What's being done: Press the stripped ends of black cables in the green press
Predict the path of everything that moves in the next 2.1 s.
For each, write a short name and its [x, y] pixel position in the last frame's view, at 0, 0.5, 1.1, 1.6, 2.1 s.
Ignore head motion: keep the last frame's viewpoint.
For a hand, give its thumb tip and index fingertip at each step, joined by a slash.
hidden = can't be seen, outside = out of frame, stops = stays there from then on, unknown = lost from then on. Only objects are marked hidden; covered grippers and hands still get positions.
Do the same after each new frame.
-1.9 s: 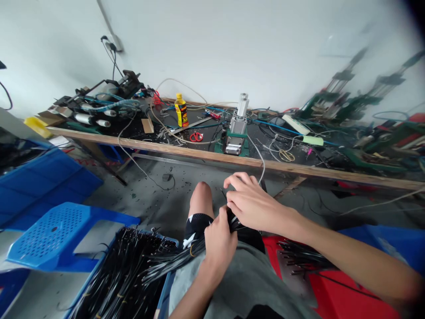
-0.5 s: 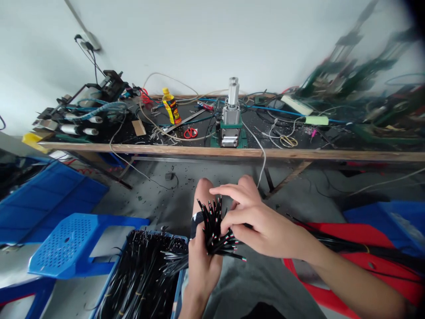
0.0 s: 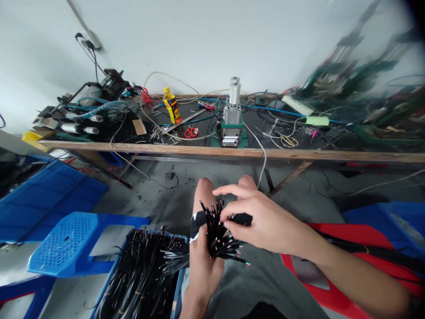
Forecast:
left hand: [219, 246]/[218, 227] [222, 246]/[222, 226] [222, 245]/[225, 223] stops
right hand: [227, 220]/[221, 230] [231, 224]/[227, 236] [232, 210]/[235, 223] [230, 210]/[230, 220] [226, 213]/[228, 222]

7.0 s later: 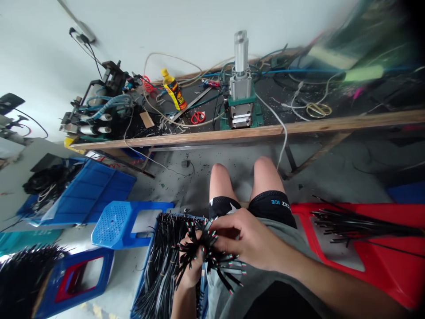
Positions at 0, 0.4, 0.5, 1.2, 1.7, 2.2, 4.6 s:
bundle of black cables: [205, 253] [203, 253] [203, 254] [214, 247] [209, 219] [186, 207] [229, 218]
right hand: [202, 248]/[202, 251] [204, 246]/[212, 257] [204, 244]/[209, 254] [221, 219]/[217, 225] [223, 236]/[218, 225] [173, 243]/[166, 229] [261, 233]/[277, 234]

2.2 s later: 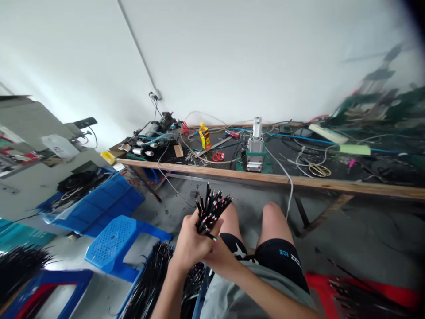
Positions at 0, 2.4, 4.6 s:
bundle of black cables: [207, 222] [235, 256] [231, 216]
left hand: [221, 223]/[212, 228] [181, 226]/[180, 227] [212, 236]/[213, 234]
right hand: [190, 252]/[186, 240] [268, 282]/[286, 287] [227, 207]/[224, 205]

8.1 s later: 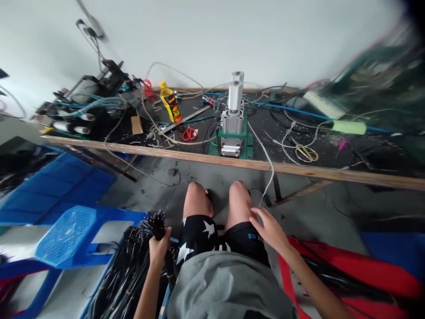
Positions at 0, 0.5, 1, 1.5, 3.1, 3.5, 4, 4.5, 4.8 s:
bundle of black cables: hidden [167, 218] [160, 212] [200, 206] hidden [201, 185] [197, 182] [206, 171] [209, 170]
right hand: [248, 219]/[246, 217] [245, 193]/[248, 194] [250, 197]/[253, 197] [253, 215]/[255, 205] [245, 211]/[245, 205] [212, 177]/[209, 189] [220, 163]/[216, 180] [225, 152]/[222, 162] [226, 151]/[224, 162]

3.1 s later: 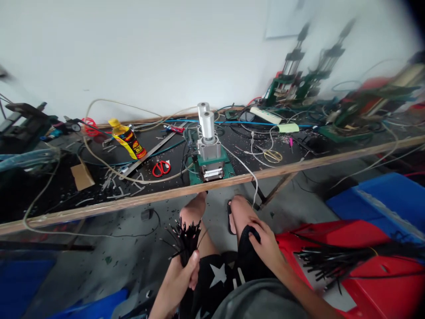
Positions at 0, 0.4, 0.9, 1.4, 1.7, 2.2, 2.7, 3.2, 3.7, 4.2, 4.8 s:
bundle of black cables: hidden [199, 230] [193, 228] [197, 207] [200, 205] [201, 202] [202, 202] [201, 202] [201, 203] [207, 209] [206, 209]
right hand: [248, 231]/[245, 225] [211, 216]/[209, 229] [212, 194]/[214, 215] [210, 178]/[211, 190] [210, 176]/[212, 189] [210, 174]/[213, 187] [209, 176]/[214, 188] [209, 177]/[212, 188] [210, 176]/[212, 189] [217, 182]/[218, 197] [222, 188]/[218, 197]

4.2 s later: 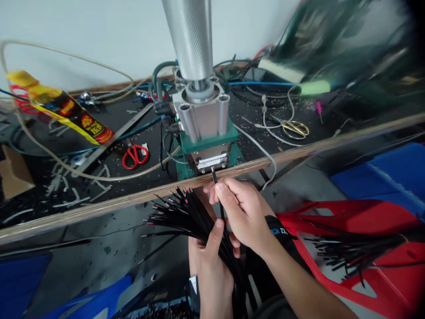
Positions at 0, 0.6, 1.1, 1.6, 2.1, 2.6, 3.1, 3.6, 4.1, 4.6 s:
bundle of black cables: [203, 229] [201, 240] [202, 260] [200, 263] [207, 257] [203, 248] [199, 234] [196, 216] [197, 213] [197, 213]
left hand: [223, 215]/[218, 219] [230, 226]/[225, 226] [238, 234]/[230, 241] [238, 245]/[219, 247] [255, 256]/[231, 254] [236, 238]/[223, 232] [232, 229]/[219, 233] [228, 212]/[217, 218] [228, 210]/[218, 215] [230, 209]/[220, 214]
right hand: [218, 183]/[221, 208] [232, 202]/[223, 214] [267, 202]/[238, 225] [270, 208]/[241, 222] [213, 237]/[214, 226] [215, 206]/[220, 225] [211, 177]/[213, 197] [203, 164]/[208, 187] stops

